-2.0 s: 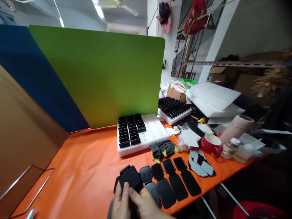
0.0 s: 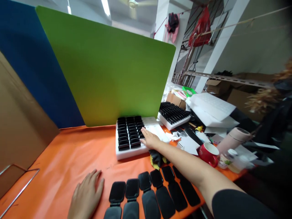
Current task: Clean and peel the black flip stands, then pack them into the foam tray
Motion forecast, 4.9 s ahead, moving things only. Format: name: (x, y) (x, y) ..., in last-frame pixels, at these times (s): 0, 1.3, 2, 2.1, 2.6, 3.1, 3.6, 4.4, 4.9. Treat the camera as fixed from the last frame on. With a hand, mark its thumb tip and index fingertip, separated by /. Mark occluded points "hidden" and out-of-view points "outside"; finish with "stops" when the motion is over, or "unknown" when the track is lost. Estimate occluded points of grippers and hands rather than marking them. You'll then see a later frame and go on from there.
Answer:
black flip stand: (115, 203) outside (149, 206) (153, 203) (143, 199) (145, 138) stops
black flip stand: (132, 200) (132, 200) (132, 200) (132, 200) (132, 200) (132, 200) (134, 203) (131, 207) (128, 217)
left hand: (100, 181)/(99, 173) (119, 205)/(111, 196) (133, 207)/(131, 193) (135, 208)/(136, 191) (142, 198)/(139, 191) (124, 199)/(123, 190) (130, 204)/(129, 193) (132, 213)/(131, 202) (127, 202)/(131, 192)
right hand: (141, 141)/(142, 130) outside (149, 199)/(144, 193) (150, 197)/(144, 192) (147, 199)/(141, 193) (149, 139)/(148, 137) (144, 142)/(145, 139) (147, 190)/(145, 175) outside/(128, 198)

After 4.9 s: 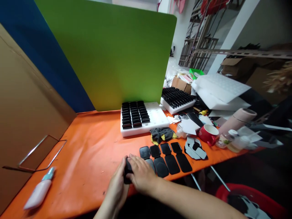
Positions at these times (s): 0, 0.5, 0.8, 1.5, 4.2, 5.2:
black flip stand: (128, 170) (135, 158) (149, 129) (144, 123) stops
black flip stand: (147, 160) (147, 160) (147, 160) (147, 160) (149, 97) (144, 101)
left hand: (126, 160)/(131, 156) (131, 158)/(124, 151) (129, 154)/(129, 148) (122, 152)/(124, 150) unknown
right hand: (129, 172)/(128, 159) (138, 165)/(133, 160) (152, 130)/(151, 129) (145, 124)/(146, 124) (150, 99)/(148, 97) (147, 103)/(147, 100)

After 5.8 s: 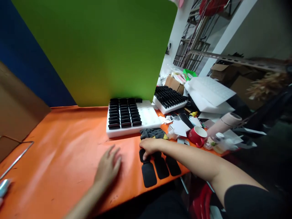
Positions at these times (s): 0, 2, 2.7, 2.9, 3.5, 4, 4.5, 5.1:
black flip stand: (147, 167) (139, 99) (138, 102) stops
black flip stand: (160, 165) (160, 165) (160, 165) (160, 165) (160, 165) (155, 163) (140, 161) (132, 149)
left hand: (118, 157)/(117, 148) (101, 139)/(99, 132) unknown
right hand: (144, 162)/(142, 150) (142, 99)/(140, 97) unknown

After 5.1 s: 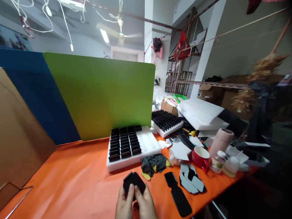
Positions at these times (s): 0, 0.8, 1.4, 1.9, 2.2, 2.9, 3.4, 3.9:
black flip stand: (134, 183) (140, 131) stops
black flip stand: (178, 194) (178, 194) (178, 194) (178, 194) (183, 197) (153, 201) (148, 197) (144, 201)
right hand: (136, 186)/(132, 184) (141, 130)/(140, 129) (141, 132)/(138, 128) (144, 138)/(143, 133) (171, 189)/(171, 176) (158, 212)/(157, 210) (151, 198)/(147, 195) (151, 186)/(142, 193)

